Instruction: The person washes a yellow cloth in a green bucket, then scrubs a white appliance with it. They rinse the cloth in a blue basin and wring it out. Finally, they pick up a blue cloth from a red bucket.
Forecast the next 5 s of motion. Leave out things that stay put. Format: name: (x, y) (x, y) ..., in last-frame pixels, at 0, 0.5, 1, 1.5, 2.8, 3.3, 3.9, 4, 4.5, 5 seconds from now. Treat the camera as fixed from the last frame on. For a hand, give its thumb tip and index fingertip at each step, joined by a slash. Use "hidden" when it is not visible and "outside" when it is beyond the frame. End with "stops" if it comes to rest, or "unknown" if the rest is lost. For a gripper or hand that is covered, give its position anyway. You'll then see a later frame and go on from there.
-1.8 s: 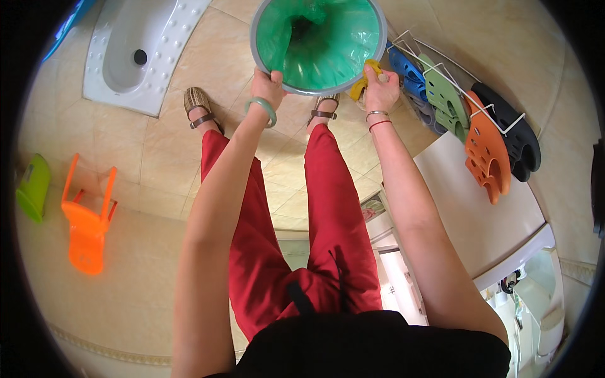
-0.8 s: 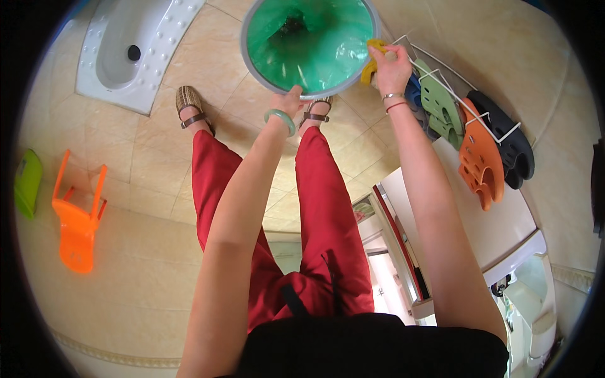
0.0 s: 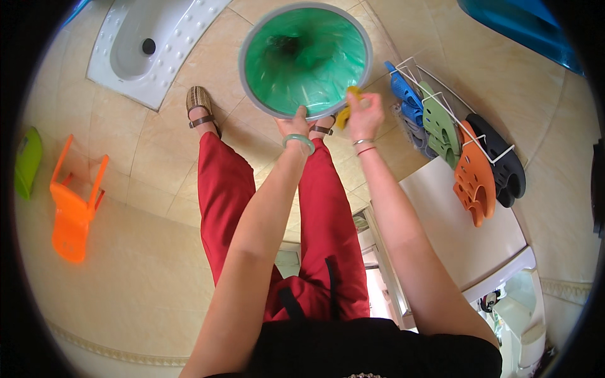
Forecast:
gray-rimmed bin with green liner: (305, 60) (298, 57) (283, 57) (241, 51) (263, 57) (269, 58) (295, 63) (300, 65) (313, 63) (358, 17)
yellow and beige cloth: (348, 107) (361, 45) (319, 8) (293, 4) (255, 32) (261, 29) (361, 93) (350, 112) (349, 116) (362, 92)
left hand: (300, 107)/(289, 102) (285, 105)/(273, 96) (275, 104)/(264, 91) (253, 66)/(223, 63) (259, 42)/(254, 38) (264, 43)/(259, 38) (264, 50)/(258, 50) (264, 49)/(257, 50) (265, 54)/(260, 56) (303, 29)/(297, 34)
right hand: (349, 95)/(362, 98) (356, 37)/(367, 33) (320, 8)/(322, 1) (303, 5)/outside (265, 26)/(261, 22) (278, 29)/(270, 23) (362, 81)/(373, 85) (357, 96)/(366, 102) (360, 104)/(364, 111) (379, 78)/(378, 88)

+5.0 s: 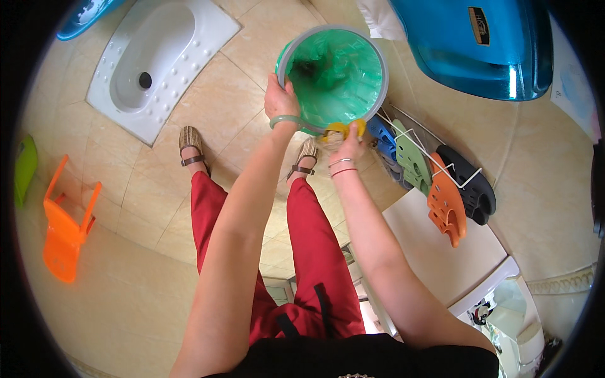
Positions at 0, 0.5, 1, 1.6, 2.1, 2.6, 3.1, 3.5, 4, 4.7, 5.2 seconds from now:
gray-rimmed bin with green liner: (333, 79) (345, 83) (335, 79) stops
yellow and beige cloth: (340, 133) (280, 146) (275, 164) hidden hidden hidden hidden hidden hidden hidden hidden
left hand: (288, 78)/(282, 82) (298, 97)/(288, 94) (266, 145)/(265, 121) unknown
right hand: (356, 120)/(356, 128) (290, 119)/(279, 117) (284, 147)/(277, 133) unknown

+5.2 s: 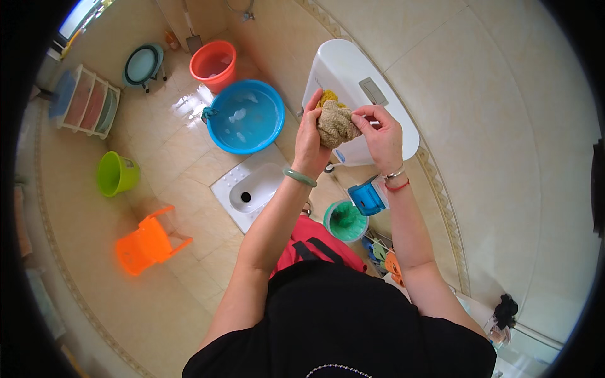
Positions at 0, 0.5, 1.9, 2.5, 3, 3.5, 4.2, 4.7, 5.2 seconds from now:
yellow and beige cloth: (336, 121) (354, 119) (371, 107) (373, 106) (366, 94) (358, 84) (358, 85) (356, 80) (356, 90)
left hand: (319, 109)/(322, 91) (342, 102)/(345, 106) (354, 93)/(362, 95) (362, 95)/(372, 100) (361, 96)/(359, 91) (362, 89)/(360, 83) (363, 92)/(369, 87) (361, 85)/(369, 81) (363, 95)/(369, 90)
right hand: (356, 114)/(357, 112) (372, 90)/(367, 90) (371, 86)/(368, 81) (371, 83)/(368, 79) (354, 72)/(350, 67) (352, 65)/(349, 63) (353, 66)/(351, 65) (349, 58)/(346, 58) (348, 66)/(345, 66)

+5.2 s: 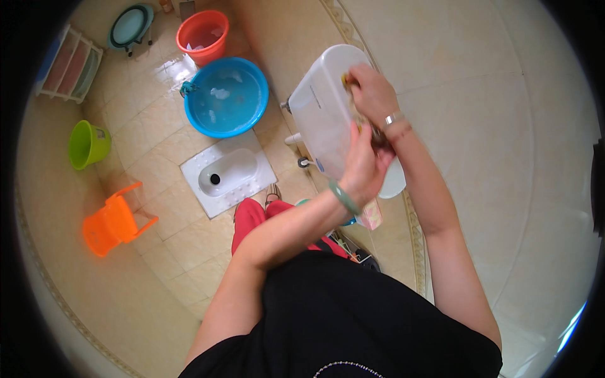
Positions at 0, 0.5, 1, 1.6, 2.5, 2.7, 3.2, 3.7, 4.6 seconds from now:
yellow and beige cloth: (359, 112) (362, 125) (362, 122) (367, 97) (361, 93) (357, 110) (357, 109) (355, 83) (371, 160)
left hand: (367, 122)/(373, 115) (368, 130)/(377, 127) (373, 130)/(376, 125) (377, 110)/(382, 104) (369, 106)/(372, 101) (369, 118)/(371, 111) (372, 119)/(371, 110) (363, 89)/(359, 80) (377, 180)/(380, 168)
right hand: (357, 80)/(353, 78) (357, 92)/(353, 90) (360, 89)/(357, 86) (363, 68)/(361, 67) (353, 65)/(351, 62) (352, 79)/(349, 77) (351, 77)/(350, 74) (345, 48)/(342, 45) (375, 135)/(375, 126)

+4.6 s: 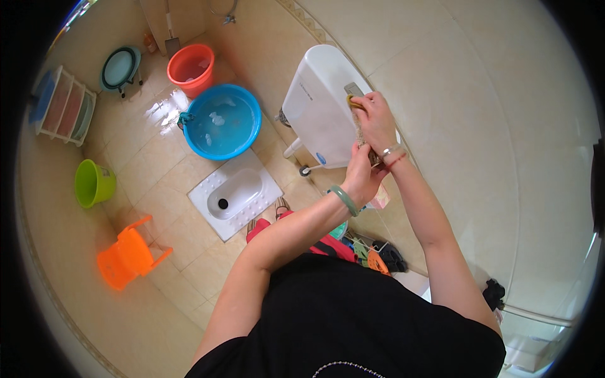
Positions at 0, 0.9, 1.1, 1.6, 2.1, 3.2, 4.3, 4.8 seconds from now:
yellow and beige cloth: (361, 130) (371, 138) (363, 132) (368, 134) (363, 132) (384, 133) (381, 144) (360, 134)
left hand: (371, 145)/(371, 137) (376, 148)/(379, 150) (369, 136)/(372, 138) (371, 141)/(373, 142) (370, 136)/(372, 134) (394, 148)/(391, 143) (391, 153)/(390, 148) (370, 150)/(372, 146)
right hand: (358, 108)/(357, 102) (363, 117)/(362, 115) (356, 105)/(355, 104) (360, 109)/(360, 106) (357, 105)/(354, 103) (378, 110)/(375, 105) (374, 114)/(373, 111) (353, 111)/(352, 108)

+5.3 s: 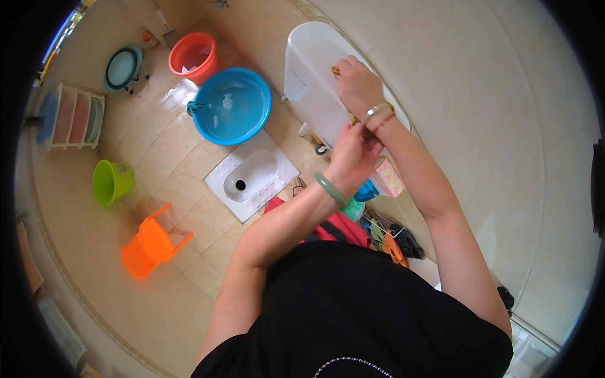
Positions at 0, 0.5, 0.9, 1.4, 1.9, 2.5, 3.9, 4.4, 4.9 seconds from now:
yellow and beige cloth: (354, 113) (354, 107) (339, 71) (328, 87) (365, 49) (368, 62) (183, 163) (195, 126) (215, 110)
left hand: (363, 120)/(368, 115) (362, 115)/(367, 109) (348, 79)/(353, 72) (330, 91)/(338, 84) (381, 53)/(376, 39) (382, 65)/(385, 54) (159, 159)/(175, 155) (179, 125)/(187, 125) (194, 106)/(199, 100)
right hand: (348, 82)/(344, 76) (342, 72)/(339, 69) (325, 38)/(324, 37) (299, 60)/(297, 60) (364, 19)/(361, 17) (360, 38)/(362, 39) (193, 141)/(193, 136) (208, 109)/(212, 108) (239, 124)/(243, 127)

